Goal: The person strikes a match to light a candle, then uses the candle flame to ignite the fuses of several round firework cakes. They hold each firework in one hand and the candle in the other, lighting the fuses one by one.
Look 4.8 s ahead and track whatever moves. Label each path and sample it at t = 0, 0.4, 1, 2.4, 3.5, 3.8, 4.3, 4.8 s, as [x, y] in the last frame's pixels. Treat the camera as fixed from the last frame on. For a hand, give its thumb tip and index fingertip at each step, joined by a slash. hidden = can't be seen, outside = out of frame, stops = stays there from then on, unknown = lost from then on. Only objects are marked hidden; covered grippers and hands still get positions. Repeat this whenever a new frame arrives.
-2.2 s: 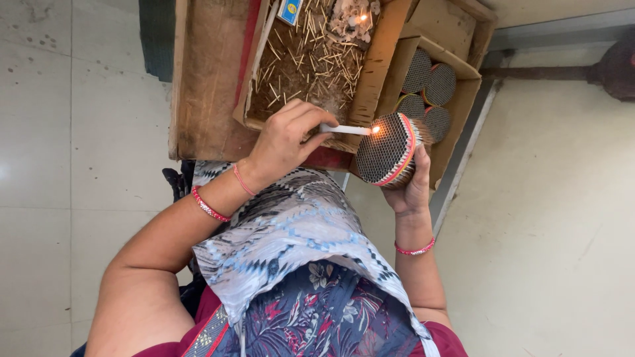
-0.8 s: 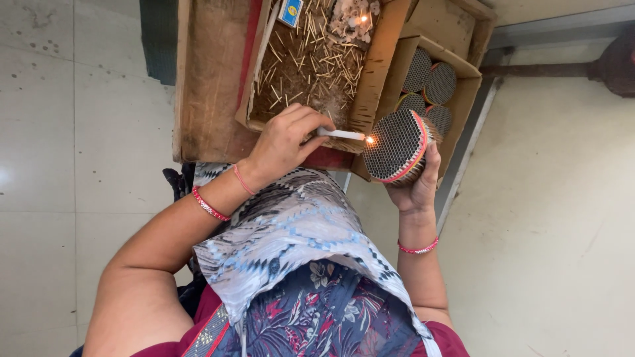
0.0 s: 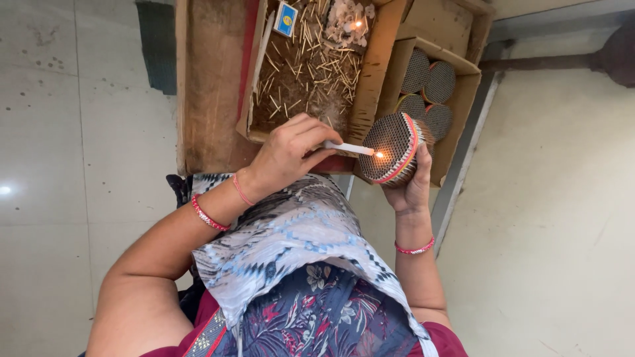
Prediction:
lit white candle: [349, 148] [348, 127] [363, 119] [388, 111] [394, 104] [382, 129] [382, 136] [375, 133]
round bundle with red band: [393, 150] [438, 145] [548, 34] [446, 28] stops
round bundle with green band: hidden hidden [484, 156] [486, 175] [441, 169] [430, 165] [410, 165] [406, 165]
left hand: [333, 152]/[335, 139] [330, 135]/[330, 121] [353, 134]/[350, 121] [378, 129]/[373, 116] [374, 124]/[374, 109] [363, 134]/[365, 118] [365, 140]/[365, 125] [359, 138]/[359, 124]
right hand: [428, 145]/[400, 127] [480, 147]/[442, 123] [581, 42]/[547, 20] [434, 180]/[470, 164] [434, 160]/[402, 137] [423, 172]/[391, 141] [424, 152]/[385, 138] [425, 150]/[386, 140]

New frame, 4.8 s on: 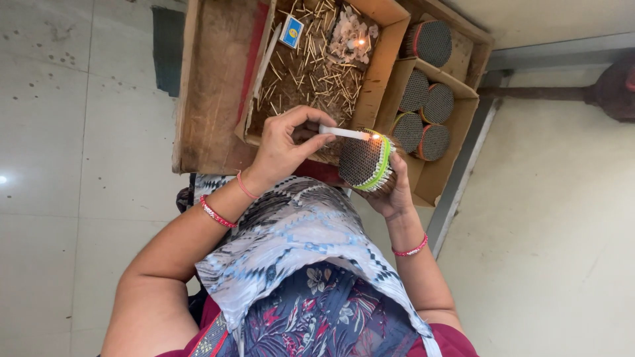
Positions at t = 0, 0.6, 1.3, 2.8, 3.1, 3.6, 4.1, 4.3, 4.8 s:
lit white candle: [344, 133] [339, 129] [344, 136] [336, 136] [329, 130] [343, 136] [341, 140] [339, 138] [329, 131]
right hand: [397, 154]/[363, 144] [399, 155]/[365, 146] [401, 151]/[372, 142] [405, 148]/[379, 138] [406, 148]/[378, 137] [403, 140]/[378, 132] [408, 137]/[381, 129] [408, 138]/[383, 128] [412, 142]/[384, 130]

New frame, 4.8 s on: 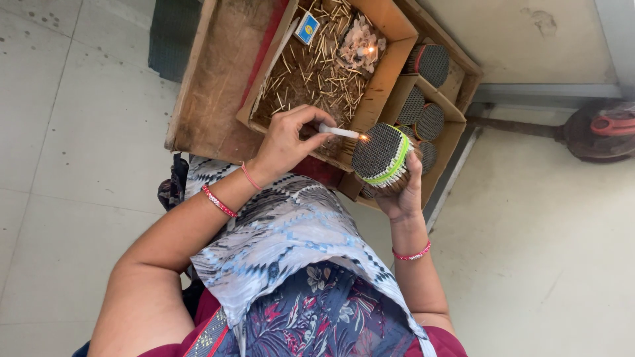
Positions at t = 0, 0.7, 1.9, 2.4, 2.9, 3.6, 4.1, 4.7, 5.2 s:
lit white candle: [339, 132] [359, 146] [359, 147] [353, 143] [343, 135] [352, 142] [353, 148] [344, 140] [353, 149]
round bundle with green band: [383, 158] [384, 153] [386, 154] [389, 153] [390, 155] [391, 153] [392, 153] stops
left hand: [330, 136]/[330, 125] [347, 151]/[348, 138] [347, 151]/[349, 138] [342, 148]/[342, 136] [334, 141]/[334, 129] [341, 147]/[341, 134] [343, 152]/[344, 140] [333, 145]/[335, 134] [344, 155]/[345, 143]
right hand: [414, 153]/[385, 139] [414, 147]/[382, 138] [417, 146]/[385, 136] [421, 148]/[388, 137] [423, 151]/[391, 136] [424, 149]/[392, 135] stops

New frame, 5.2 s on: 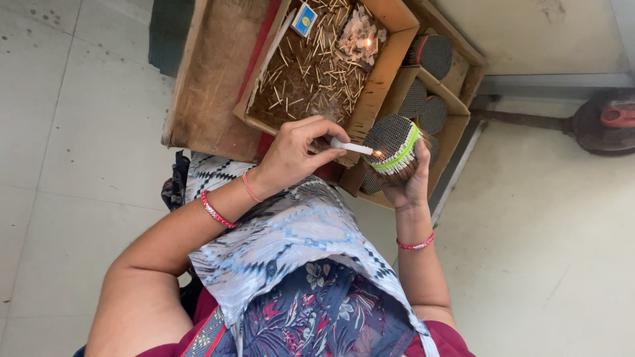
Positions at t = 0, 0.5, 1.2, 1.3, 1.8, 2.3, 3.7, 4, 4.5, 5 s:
lit white candle: [351, 147] [341, 137] [350, 149] [348, 147] [341, 128] [341, 127] [354, 152] [354, 150] [362, 132] [362, 133]
round bundle with green band: [394, 148] [393, 148] [398, 145] [398, 145] [394, 146] [392, 146] [396, 148] [394, 149] [381, 154] [379, 156]
left hand: [342, 153]/[343, 140] [331, 143]/[332, 131] [340, 153]/[341, 141] [339, 151]/[340, 140] [332, 132]/[332, 121] [332, 131]/[331, 120] [345, 157]/[346, 145] [345, 155]/[346, 144] [352, 139]/[353, 126] [352, 140]/[353, 125]
right hand: [424, 142]/[392, 131] [427, 143]/[392, 130] [430, 140]/[398, 129] [431, 140]/[399, 128] [429, 142]/[394, 128] [428, 143]/[391, 128] [429, 142]/[395, 130] [427, 143]/[394, 131] [411, 149]/[385, 138] [407, 150]/[381, 138]

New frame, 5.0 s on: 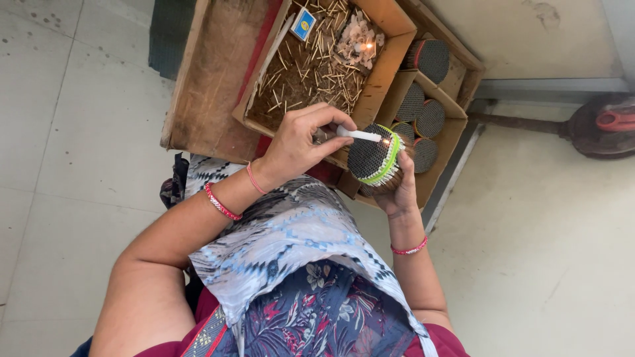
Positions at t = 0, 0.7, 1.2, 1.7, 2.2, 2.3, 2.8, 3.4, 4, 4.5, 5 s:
lit white candle: [359, 135] [343, 124] [349, 136] [351, 147] [347, 156] [345, 153] [347, 155] [360, 139] [355, 134] [341, 98] [367, 88]
round bundle with green band: [377, 158] [377, 158] [384, 155] [387, 153] [395, 148] [394, 148] [391, 152] [379, 157] [378, 160] [379, 157] [358, 138]
left hand: [349, 142]/[350, 127] [335, 130]/[335, 118] [338, 140]/[338, 128] [340, 151]/[341, 139] [335, 159]/[337, 147] [334, 157]/[337, 146] [336, 157]/[338, 147] [349, 144]/[349, 130] [343, 139]/[343, 127] [325, 113]/[324, 100] [336, 101]/[342, 92]
right hand: [405, 152]/[380, 140] [406, 154]/[378, 140] [414, 151]/[386, 137] [418, 148]/[389, 134] [427, 145]/[395, 132] [428, 146]/[395, 133] [423, 149]/[394, 134] [411, 153]/[382, 140] [408, 156]/[381, 142] [417, 163]/[378, 132] [383, 158]/[359, 127]

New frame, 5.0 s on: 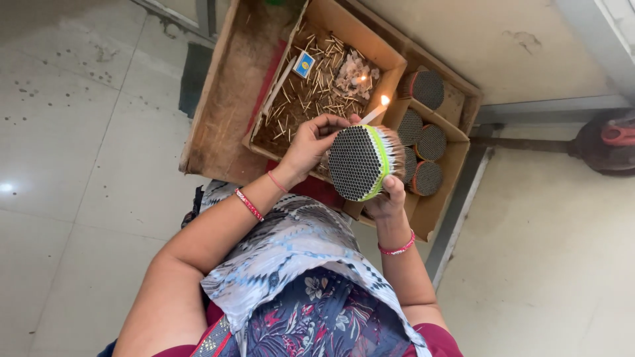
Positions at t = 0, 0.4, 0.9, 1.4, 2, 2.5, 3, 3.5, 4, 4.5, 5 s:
lit white candle: [369, 117] [388, 101] [396, 80] [411, 80] [438, 79] [439, 85] [438, 85] [436, 84] [404, 108] [355, 149] [343, 147]
round bundle with green band: [364, 162] [372, 150] [373, 148] [370, 134] [414, 144] [402, 161] [396, 151] [396, 145] [392, 169] [367, 178] [370, 184]
left hand: [342, 129]/[348, 122] [377, 112]/[379, 59] [393, 92]/[390, 30] [404, 102]/[398, 30] [392, 104]/[394, 30] [450, 127]/[466, 35] [447, 157]/[478, 65] [445, 171]/[476, 87] [371, 116]/[381, 108] [333, 149]/[338, 137] [331, 151]/[333, 139]
right hand: [387, 179]/[365, 152] [393, 153]/[378, 123] [396, 137]/[375, 111] [410, 137]/[391, 102] [461, 154]/[428, 96] [448, 180]/[432, 110] [454, 168]/[430, 101] [443, 186]/[437, 98] [430, 178]/[400, 127] [391, 180]/[368, 160] [396, 180]/[372, 166]

